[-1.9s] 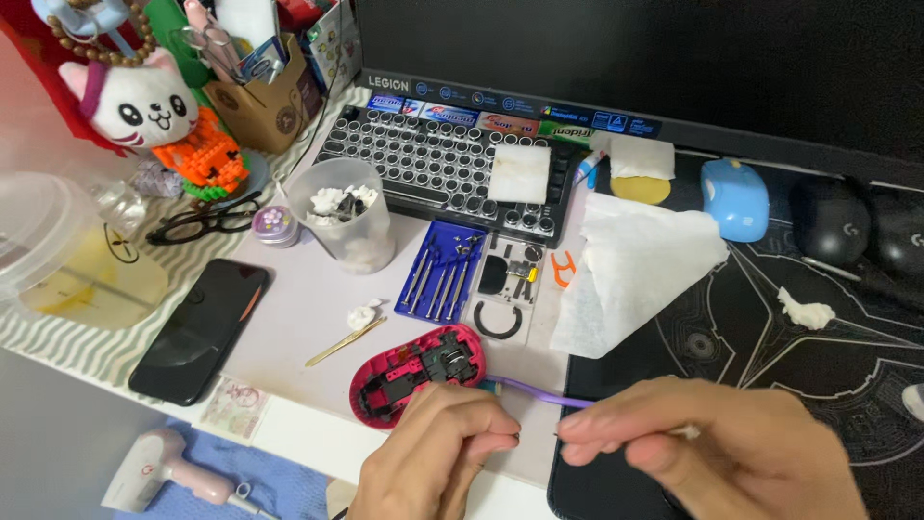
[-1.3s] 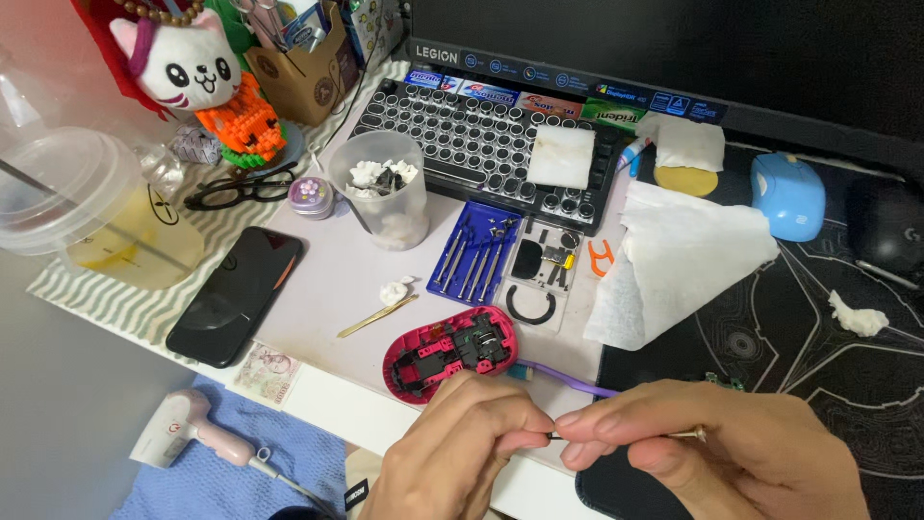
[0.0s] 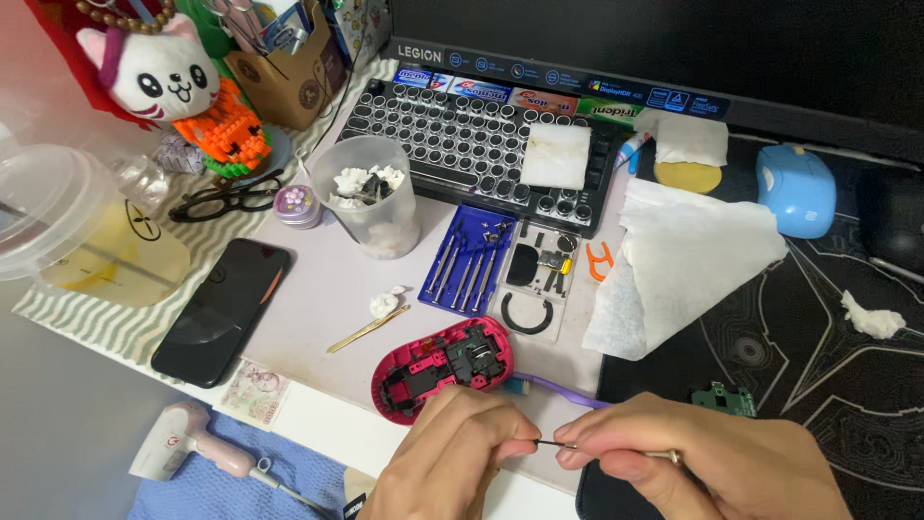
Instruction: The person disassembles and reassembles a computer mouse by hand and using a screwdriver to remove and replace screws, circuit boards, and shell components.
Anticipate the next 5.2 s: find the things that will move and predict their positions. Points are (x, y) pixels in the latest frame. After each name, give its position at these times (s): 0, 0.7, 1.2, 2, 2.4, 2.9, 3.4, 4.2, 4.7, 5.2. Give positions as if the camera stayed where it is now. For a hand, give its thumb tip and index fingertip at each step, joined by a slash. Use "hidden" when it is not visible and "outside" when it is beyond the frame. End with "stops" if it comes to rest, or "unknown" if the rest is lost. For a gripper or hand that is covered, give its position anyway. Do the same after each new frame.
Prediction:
small metal screwdriver: (612, 451) (617, 436) (636, 456) (629, 436) (635, 420) (631, 411) (630, 414) (639, 445) (604, 459) (596, 473)
tiny black screw: (537, 441) hidden hidden hidden hidden hidden hidden (571, 427) (572, 443) (565, 446)
left hand: (512, 421)/(524, 456) (542, 413)/(545, 425) (551, 423)/(552, 429) (535, 406)/(550, 406) (377, 345)/(378, 305) (405, 369)/(403, 329) (539, 414)/(536, 392) (565, 429)/(561, 419) (568, 440)/(562, 434) (560, 439)/(558, 446)
right hand: (612, 454)/(574, 436) (579, 443)/(556, 431) (601, 462)/(577, 454) (604, 441)/(576, 436) (608, 421)/(578, 424) (604, 407)/(572, 409) (608, 412)/(562, 400) (609, 448)/(575, 453) (607, 459)/(586, 472) (608, 473)/(605, 493)

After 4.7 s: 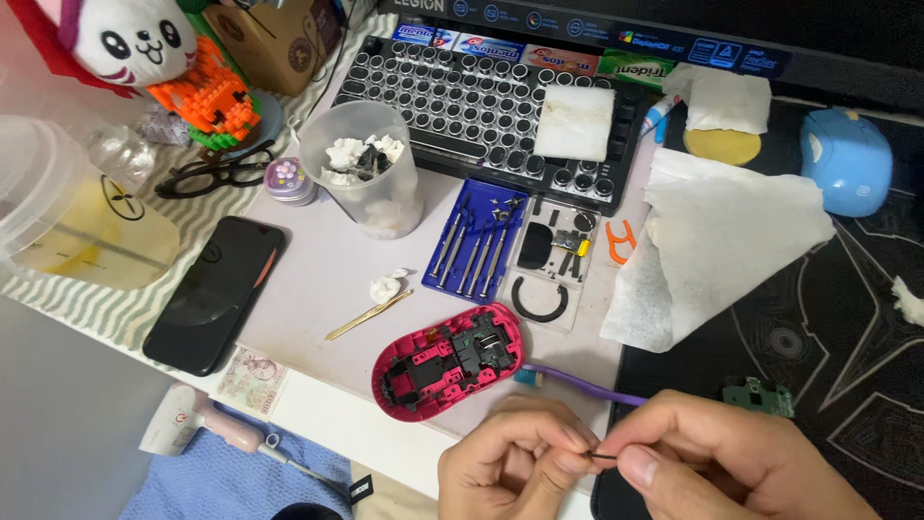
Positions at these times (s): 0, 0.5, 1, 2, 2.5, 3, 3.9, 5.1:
small metal screwdriver: (621, 458) (610, 469) (603, 462) hidden hidden (587, 486) (752, 435) (921, 327)
black mouse base with green circuit board: (759, 400) (759, 400) (759, 400) (759, 400) (759, 400) (759, 400) (759, 400) (916, 452)
large white wipe sheet: (710, 247) (710, 247) (710, 247) (710, 247) (710, 247) (710, 247) (766, 307) (789, 305)
left hand: (585, 451)/(578, 442) (577, 455)/(574, 459) (572, 452)/(566, 446) (680, 461)/(678, 469) outside/(502, 506) (542, 471)/(536, 470) (708, 379)/(706, 386) (868, 274)/(867, 294)
right hand: (624, 459)/(600, 470) (623, 470)/(619, 491) (618, 468)/(586, 463) outside/(639, 516) outside/(664, 505) (894, 505)/(890, 456) outside/(885, 389) outside

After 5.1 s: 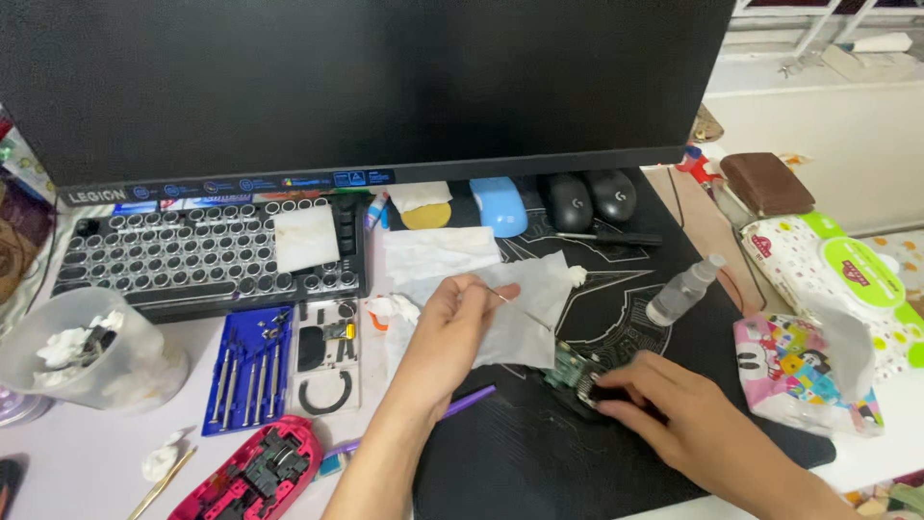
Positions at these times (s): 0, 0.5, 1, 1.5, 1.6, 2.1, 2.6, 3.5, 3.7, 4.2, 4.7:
small metal screwdriver: (520, 309) (597, 402) (423, 456) (311, 437) (309, 436) (325, 442) (359, 445) (381, 436) (383, 430) (404, 432) (407, 433)
black mouse base with green circuit board: (576, 380) (580, 301) (564, 347) stops
round black magnetic cover: hidden hidden hidden (381, 419) (359, 422) (378, 414) (389, 419) (397, 409) (415, 397) (422, 404) (426, 411)
left hand: (484, 290)/(489, 301) (582, 377)/(575, 372) (350, 433)/(375, 439) (249, 460)/(270, 455) (245, 463)/(268, 459) (263, 462)/(284, 460) (295, 460)/(316, 459) (318, 451)/(334, 453) (339, 451)/(349, 443) (350, 459)/(350, 452) (340, 462)/(348, 455)
right hand: (605, 409)/(593, 389) (617, 336)/(612, 319) (602, 358)/(578, 336) (383, 446)/(343, 373) (368, 452)/(331, 371) (390, 451)/(366, 399) (416, 424)/(371, 389) (418, 438)/(378, 376) (419, 425)/(394, 379) (415, 434)/(396, 397) (417, 429)/(397, 406)

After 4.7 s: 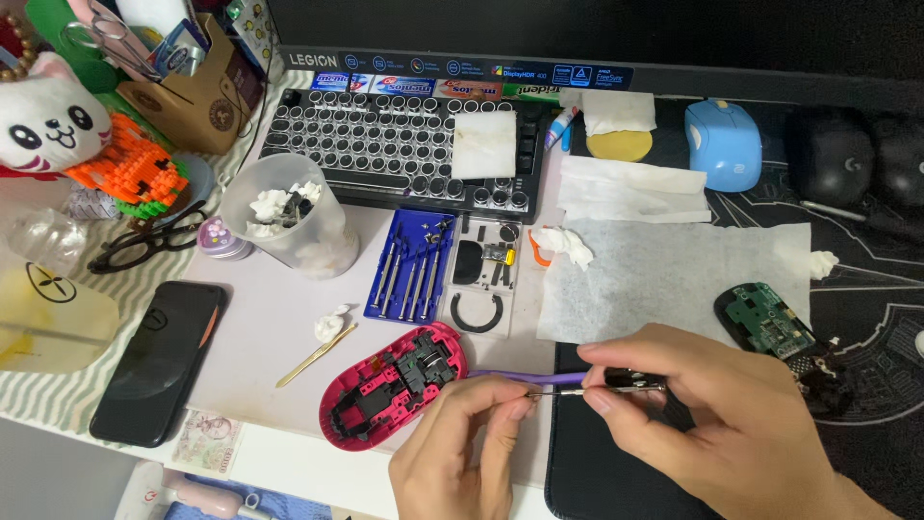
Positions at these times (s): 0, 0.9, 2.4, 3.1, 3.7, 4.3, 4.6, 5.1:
small metal screwdriver: (592, 391) (591, 387) (588, 398) (593, 411) (598, 415) stops
round black magnetic cover: (634, 380) (633, 379) (609, 385) (623, 393) (624, 397) stops
tiny black screw: hidden hidden (538, 400) (535, 413) (536, 420) stops
left hand: (515, 397)/(521, 391) (517, 393)/(523, 387) (503, 452)/(506, 442) (531, 439)/(524, 406) (527, 429)/(529, 423) (533, 433)/(528, 429) stops
right hand: (598, 389)/(582, 357) (594, 386)/(584, 356) (583, 408)/(563, 367) (590, 413)/(575, 374) (592, 417)/(576, 379) stops

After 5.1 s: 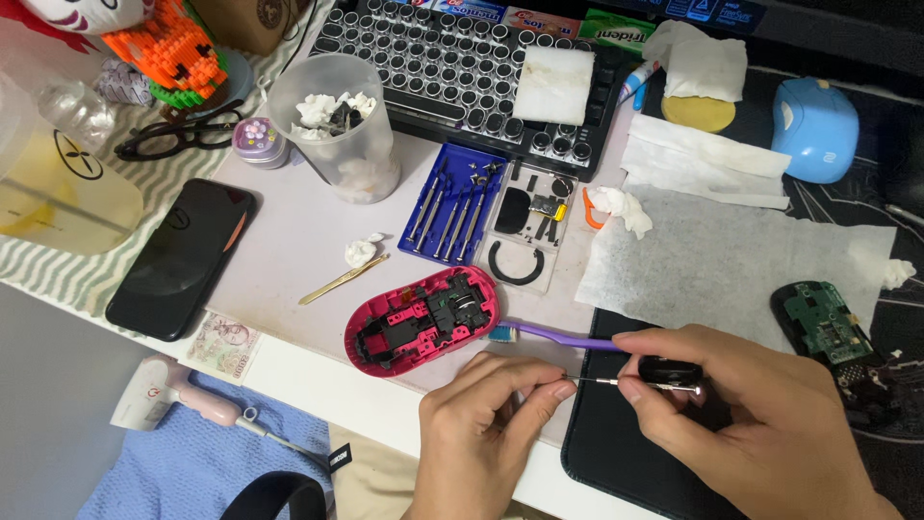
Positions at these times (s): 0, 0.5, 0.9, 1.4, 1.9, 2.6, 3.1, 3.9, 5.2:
pink mouse shell: (420, 321) (420, 321) (420, 321) (420, 321) (415, 329) (416, 324) (457, 329) (474, 322) (492, 333)
small metal screwdriver: (638, 384) (638, 385) (639, 384) (631, 377) (635, 375) (651, 365) (671, 364) hidden hidden
round black magnetic cover: (670, 371) (670, 372) (672, 373) (677, 363) (681, 363) (699, 353) (714, 351) hidden hidden
left hand: (570, 387)/(564, 378) (569, 386)/(562, 379) (570, 389)/(561, 380) (401, 306)/(420, 256) (398, 332)/(418, 264) (422, 343)/(413, 281) (460, 355)/(450, 291) (482, 333)/(479, 278) (499, 334)/(501, 284)
right hand: (634, 385)/(620, 347) (633, 384)/(621, 346) (637, 384)/(620, 345) (631, 373)/(628, 342) (629, 373)/(630, 334) (649, 362)/(644, 318) (661, 366)/(659, 316) unknown

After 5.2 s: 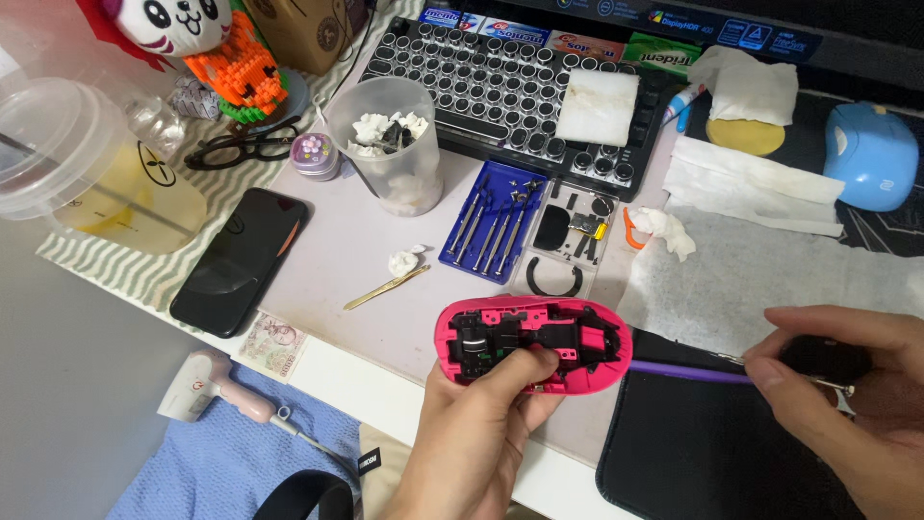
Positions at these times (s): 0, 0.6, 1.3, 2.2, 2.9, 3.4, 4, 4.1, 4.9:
pink mouse shell: (533, 345) (529, 345) (580, 367) (578, 359) (570, 366) (574, 369) (576, 373) stops
left hand: (540, 347)/(543, 298) (544, 330)/(550, 283) (534, 358)/(545, 317) (535, 347)/(554, 307) (547, 353)/(567, 319) (549, 340)/(576, 304) (542, 341)/(573, 307) (542, 347)/(571, 313) (536, 349)/(572, 317)

